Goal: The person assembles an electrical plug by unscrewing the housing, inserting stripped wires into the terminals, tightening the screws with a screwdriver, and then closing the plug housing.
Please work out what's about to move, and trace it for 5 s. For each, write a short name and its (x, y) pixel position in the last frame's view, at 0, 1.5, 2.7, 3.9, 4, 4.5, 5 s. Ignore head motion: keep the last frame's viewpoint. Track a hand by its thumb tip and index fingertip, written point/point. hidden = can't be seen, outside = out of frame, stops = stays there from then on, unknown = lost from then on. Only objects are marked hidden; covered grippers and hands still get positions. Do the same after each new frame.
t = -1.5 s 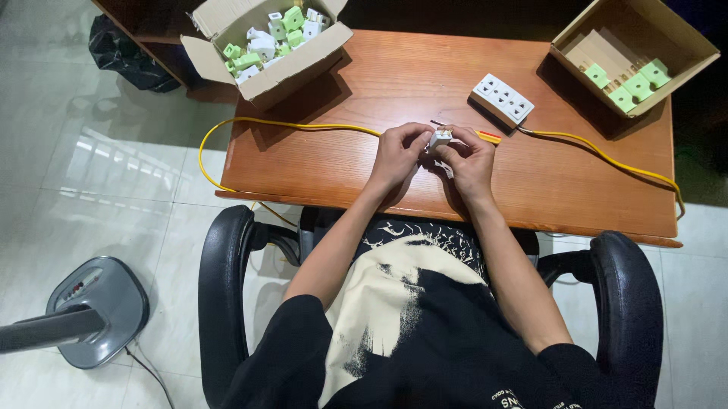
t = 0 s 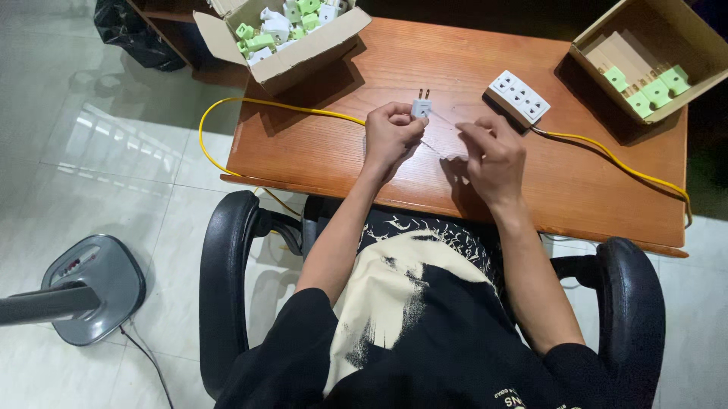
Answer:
right hand: (461, 131)/(458, 128) (464, 126)/(483, 133) stops

